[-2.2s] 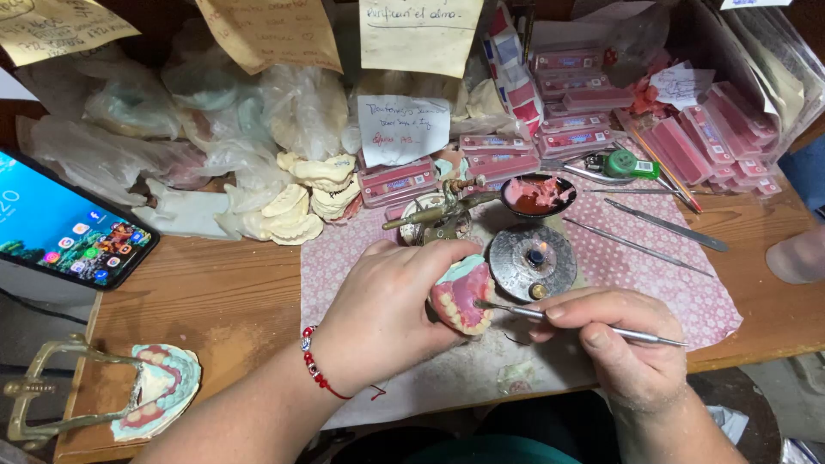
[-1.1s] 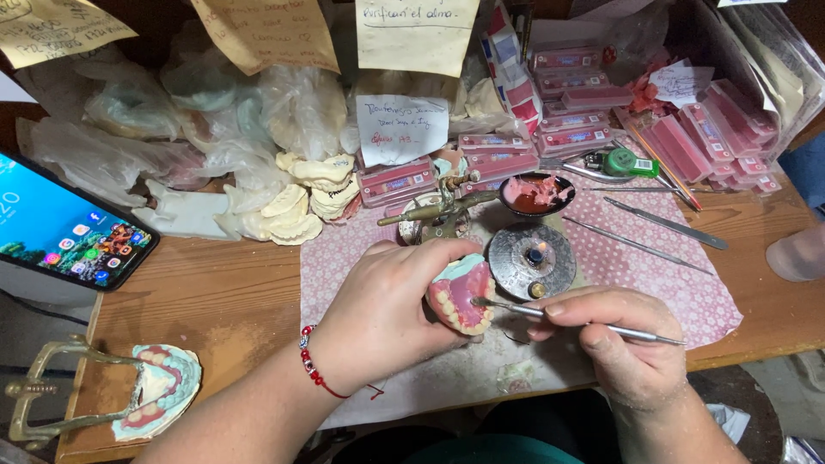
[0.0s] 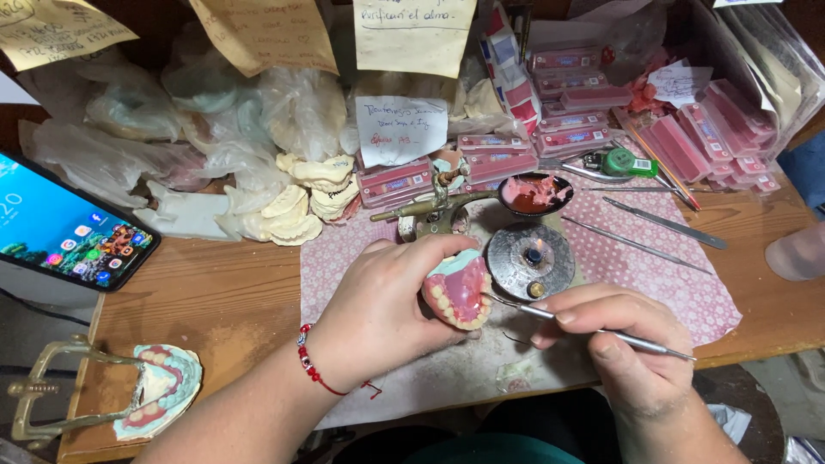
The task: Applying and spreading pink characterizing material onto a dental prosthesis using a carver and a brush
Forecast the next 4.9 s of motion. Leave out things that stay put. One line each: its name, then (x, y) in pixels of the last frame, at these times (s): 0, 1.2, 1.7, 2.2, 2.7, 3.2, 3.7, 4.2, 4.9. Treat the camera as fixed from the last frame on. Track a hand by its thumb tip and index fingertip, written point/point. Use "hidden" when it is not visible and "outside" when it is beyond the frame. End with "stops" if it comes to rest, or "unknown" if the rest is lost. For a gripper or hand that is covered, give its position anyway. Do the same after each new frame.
double-ended metal wax carver: (588, 326) (640, 222) (631, 227) (580, 309) (585, 314) (585, 318) (586, 323) (583, 329) (631, 228)
right hand: (598, 343)/(563, 325) (647, 211)/(617, 207) (650, 222)/(619, 215) (595, 316)/(565, 304) (600, 325)/(569, 310) (603, 332)/(568, 317) (596, 339)/(564, 323) (593, 344)/(561, 327) (649, 219)/(615, 211)

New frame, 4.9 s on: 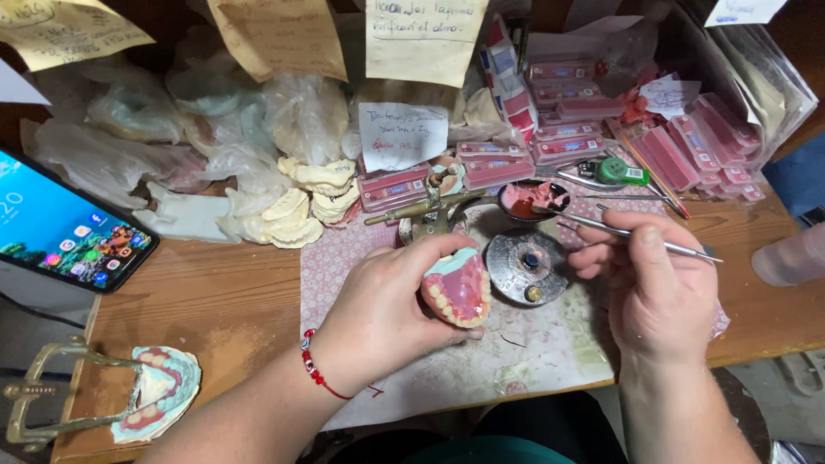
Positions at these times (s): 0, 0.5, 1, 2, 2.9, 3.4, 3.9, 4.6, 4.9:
double-ended metal wax carver: (627, 235) (624, 243) (574, 302) (576, 307) (588, 303) (624, 236) (631, 250) (576, 332) (569, 334)
left hand: (468, 330)/(472, 246) (474, 334)/(473, 253) (477, 330)/(471, 254) (479, 345)/(474, 256) (480, 340)/(476, 256) (474, 329)/(473, 248) (466, 314)/(474, 233) (473, 315)/(471, 235) (483, 320)/(473, 235)
right hand: (644, 226)/(610, 218) (645, 237)/(611, 229) (584, 317)/(556, 301) (579, 323)/(550, 301) (603, 315)/(571, 296) (635, 226)/(608, 219) (653, 245)/(617, 234) (583, 350)/(548, 326) (577, 356)/(543, 328)

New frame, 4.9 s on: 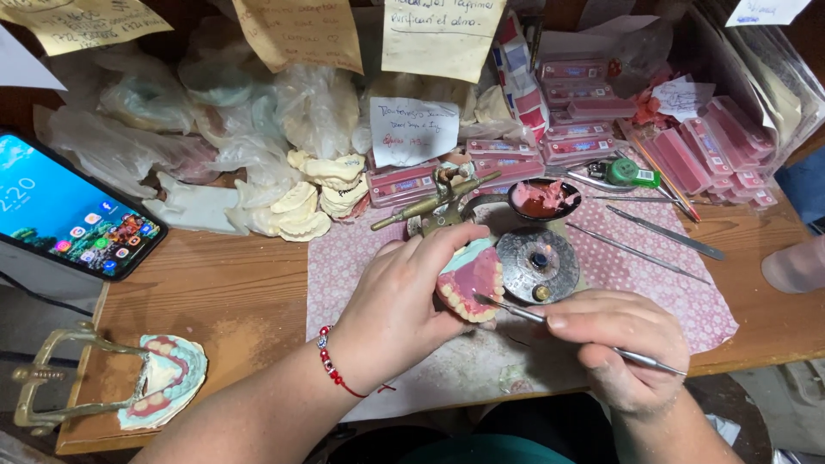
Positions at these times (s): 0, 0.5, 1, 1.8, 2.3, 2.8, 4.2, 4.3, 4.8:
double-ended metal wax carver: (580, 335) (577, 330) (585, 341) (606, 345) (632, 240) (617, 305) (592, 341) stops
left hand: (493, 318)/(485, 233) (475, 316)/(484, 237) (487, 319)/(484, 236) (479, 316)/(485, 235) (477, 316)/(483, 236) (475, 311)/(478, 230) (473, 309)/(478, 230) (482, 313)/(478, 229) (476, 309)/(475, 230)
right hand: (588, 358)/(553, 329) (578, 348)/(550, 321) (586, 361)/(556, 328) (616, 363)/(576, 335) (642, 230)/(614, 224) (642, 320)/(601, 295) (610, 364)/(570, 335) (605, 362)/(568, 331) (603, 367)/(564, 338)

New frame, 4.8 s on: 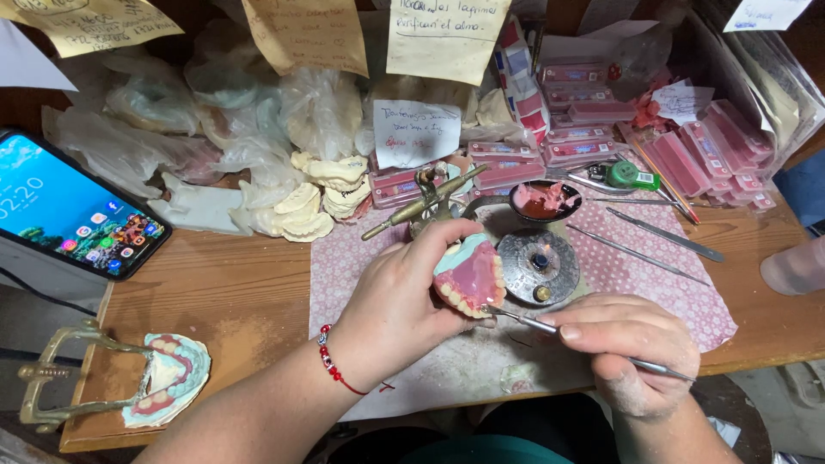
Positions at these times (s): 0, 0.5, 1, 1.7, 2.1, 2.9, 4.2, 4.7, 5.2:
pink wax upper denture on cast with brass articulator: (469, 275) (471, 277) (468, 274) (469, 271) (469, 259) (471, 265) (493, 285) stops
double-ended metal wax carver: (589, 343) (571, 322) (589, 345) (630, 296) (647, 254) (633, 263) (613, 288) (603, 314) (606, 325)
left hand: (477, 309)/(476, 231) (484, 317)/(481, 235) (476, 308)/(478, 230) (469, 308)/(478, 222) (476, 301)/(468, 215) (451, 298)/(474, 217) (488, 322)/(501, 235) (491, 317)/(498, 237) (489, 317)/(492, 236)
right hand: (602, 365)/(563, 337) (573, 341)/(549, 314) (602, 369)/(563, 333) (650, 317)/(620, 285) (649, 247)/(632, 241) (650, 244)/(621, 254) (557, 360)/(597, 325) (534, 354)/(592, 347) (558, 361)/(587, 363)

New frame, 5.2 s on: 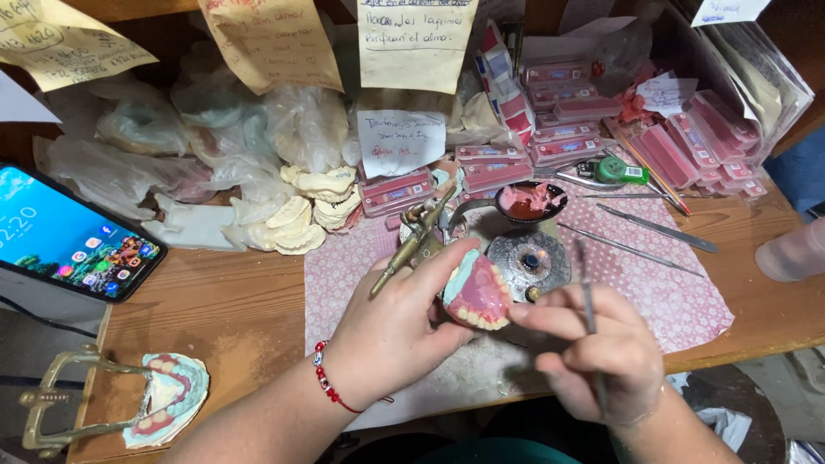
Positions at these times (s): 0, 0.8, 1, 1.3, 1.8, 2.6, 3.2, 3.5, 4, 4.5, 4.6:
pink wax upper denture on cast with brass articulator: (476, 290) (471, 281) (469, 282) (468, 280) (463, 278) (465, 279) (464, 280) (465, 280) (466, 281) (470, 285) (470, 286)
double-ended metal wax carver: (590, 325) (611, 145) (607, 134) (602, 142) (698, 287) (623, 271) (624, 272) (624, 271) (623, 269) (631, 281) (620, 304)
left hand: (476, 322)/(475, 242) (471, 322)/(467, 233) (471, 319)/(465, 232) (465, 317)/(462, 231) (454, 309)/(464, 227) (468, 310)/(475, 236) (467, 312)/(472, 238) (465, 314)/(473, 238) (465, 314)/(473, 240) (472, 317)/(479, 241) (475, 320)/(481, 243)
right hand: (545, 363)/(574, 363) (572, 185)/(602, 169) (565, 186)/(595, 162) (580, 179)/(596, 167) (674, 287)/(666, 241) (638, 260)/(606, 261) (640, 262)/(610, 263) (645, 263)/(613, 262) (644, 261)/(613, 260) (656, 277)/(623, 274) (644, 306)/(615, 300)

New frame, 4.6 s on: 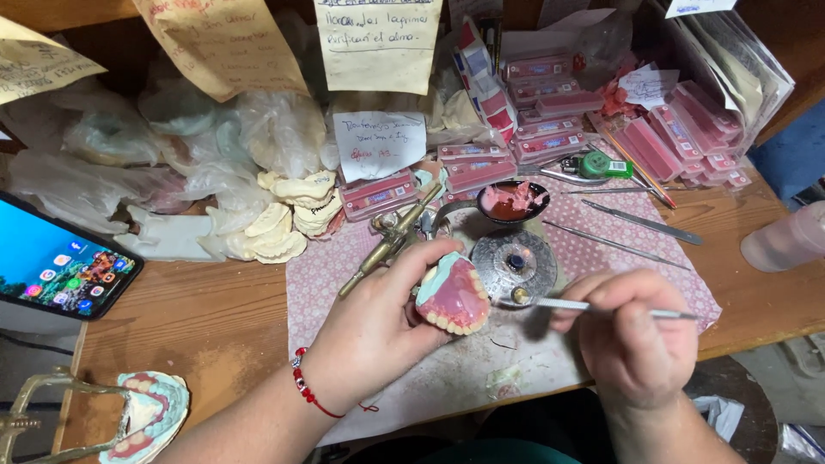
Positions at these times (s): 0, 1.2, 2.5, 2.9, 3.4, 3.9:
double-ended metal wax carver: (602, 308) (572, 316) (583, 321) (583, 323) (585, 321) (581, 327)
left hand: (457, 329)/(461, 249) (450, 331)/(461, 248) (439, 336)/(461, 248) (444, 334)/(462, 249) stops
right hand: (626, 310)/(597, 304) (593, 318)/(567, 312) (611, 316)/(584, 316) (609, 319)/(583, 319) (616, 320)/(590, 316) (604, 333)/(579, 325)

